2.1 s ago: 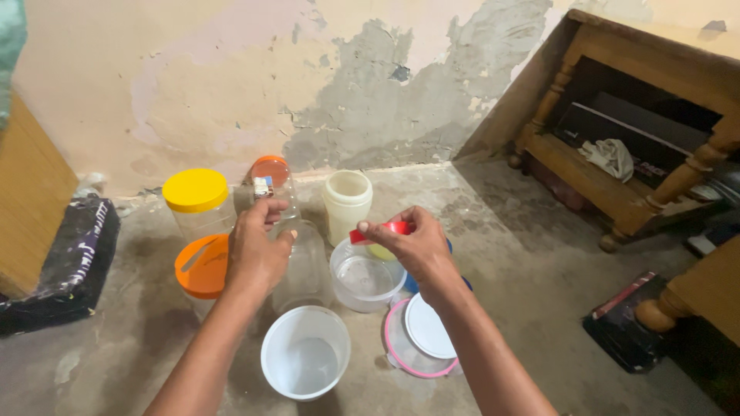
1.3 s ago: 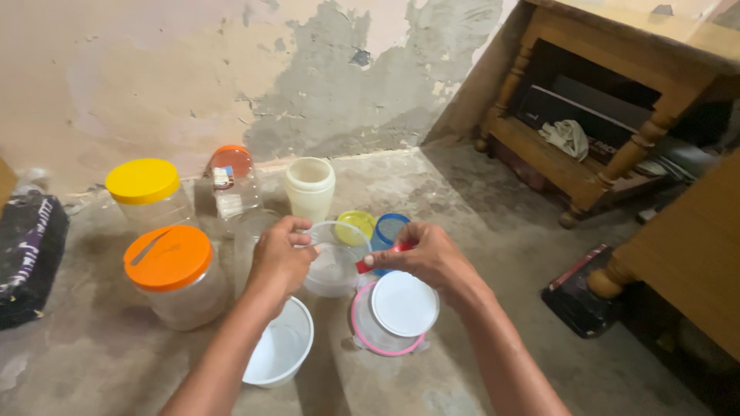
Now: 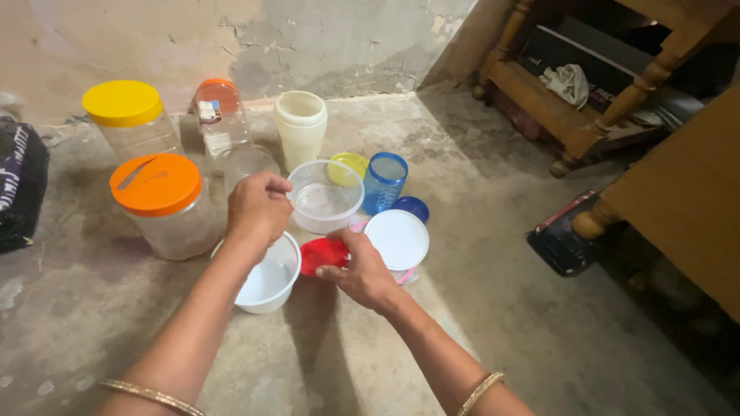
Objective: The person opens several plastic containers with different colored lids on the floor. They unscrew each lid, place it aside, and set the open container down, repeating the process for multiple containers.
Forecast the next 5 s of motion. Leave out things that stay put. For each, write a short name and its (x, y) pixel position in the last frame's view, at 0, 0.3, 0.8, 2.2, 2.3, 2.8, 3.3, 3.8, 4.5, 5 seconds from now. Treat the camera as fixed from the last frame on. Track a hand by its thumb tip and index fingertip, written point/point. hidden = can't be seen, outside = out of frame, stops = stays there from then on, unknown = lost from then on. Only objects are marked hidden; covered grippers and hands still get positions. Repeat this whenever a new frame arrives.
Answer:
clear lidless jar: (249, 176) (249, 176) (249, 176) (249, 176) (249, 176) (247, 178) (255, 172) (252, 153) stops
left hand: (288, 204)/(289, 192) (277, 193)/(274, 178) (231, 169)/(229, 154) (239, 139)/(213, 123) (242, 139)/(219, 130) (248, 161)/(214, 156) (235, 131)/(207, 139) (217, 107)/(235, 120) (156, 134)/(147, 123) (182, 146)/(168, 132)
right hand: (322, 272)/(331, 240) (340, 260)/(343, 211) (313, 209)/(310, 181) (254, 156)/(269, 128) (251, 157)/(258, 125) (253, 172)/(263, 144) (250, 175)/(279, 113) (254, 155)/(256, 136) (278, 152)/(277, 115) (288, 151)/(292, 118)

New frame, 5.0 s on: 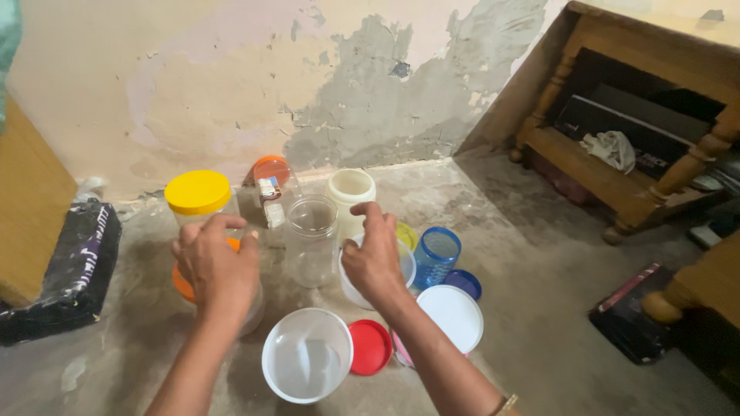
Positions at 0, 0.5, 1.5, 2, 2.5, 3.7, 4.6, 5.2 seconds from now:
white round lid: (449, 320) (449, 320) (446, 323) (444, 312) (473, 285) (515, 364) stops
left hand: (251, 239)/(239, 225) (334, 235)/(330, 212) (434, 288)/(426, 276) (434, 284)/(433, 267) (429, 280)/(429, 266) (420, 293)/(429, 281) (350, 294)/(362, 281) (298, 314)/(304, 297)
right hand: (352, 242)/(357, 208) (390, 243)/(402, 210) (465, 307)/(468, 306) (473, 296)/(476, 303) (509, 269)/(505, 268) (445, 334)/(458, 295) (370, 395)/(383, 353) (347, 375)/(351, 329)

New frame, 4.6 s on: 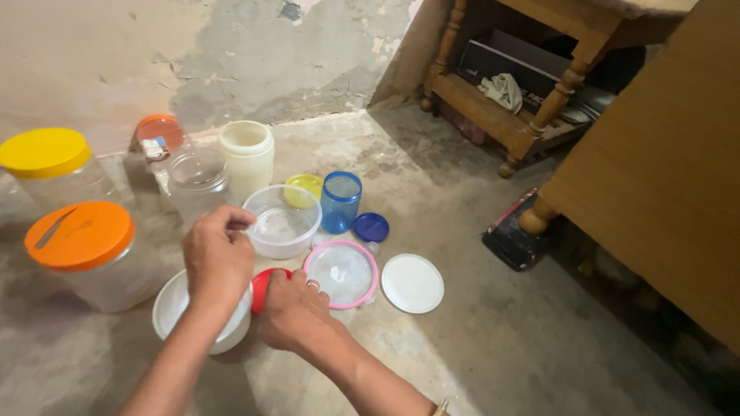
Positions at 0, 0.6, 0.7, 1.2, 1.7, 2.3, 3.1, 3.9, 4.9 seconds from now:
large clear jar with orange lid: (95, 255) (95, 255) (95, 255) (95, 255) (95, 255) (95, 255) (95, 255) (96, 244) (111, 243)
left hand: (235, 234)/(247, 221) (178, 257)/(182, 241) (169, 260)/(173, 243) (141, 269)/(140, 251) (72, 251)/(73, 239) (35, 268)/(38, 255) (38, 242)/(21, 227) (73, 235)/(43, 222) (87, 238)/(59, 225)
right hand: (267, 323)/(282, 287) (236, 306)/(242, 267) (222, 305)/(230, 255) (183, 262)/(197, 209) (172, 238)/(187, 201) (170, 224)/(181, 189) (119, 250)/(148, 196) (90, 269)/(125, 195) (115, 279)/(147, 214)

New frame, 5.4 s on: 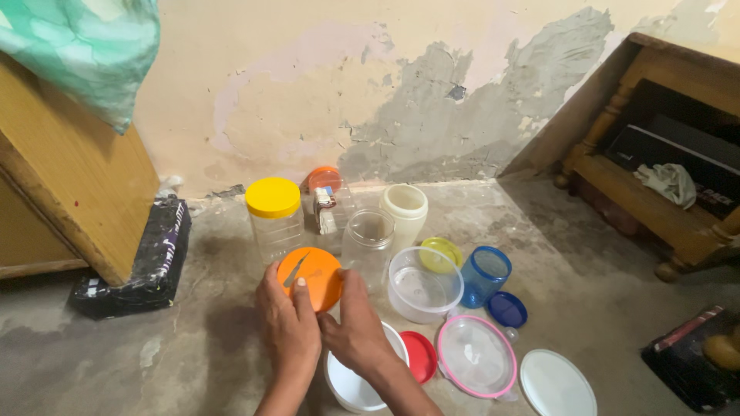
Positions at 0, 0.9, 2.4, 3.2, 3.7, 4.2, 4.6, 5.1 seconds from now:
large clear jar with orange lid: (310, 290) (315, 292) (315, 297) (322, 300) (342, 288) (317, 292) (319, 292) (330, 281)
left hand: (298, 283)/(277, 263) (304, 283)/(280, 262) (292, 283)/(289, 275) (287, 279)/(306, 286) (282, 275)/(278, 278) (267, 267)/(277, 272) (274, 265)/(287, 273) (293, 248)/(297, 247)
right hand: (319, 315)/(339, 275) (326, 317)/(342, 279) (302, 321)/(344, 253) (303, 316)/(356, 253) (326, 299)/(364, 256) (356, 264)/(354, 274) (364, 253)/(356, 268) (380, 240)/(365, 252)

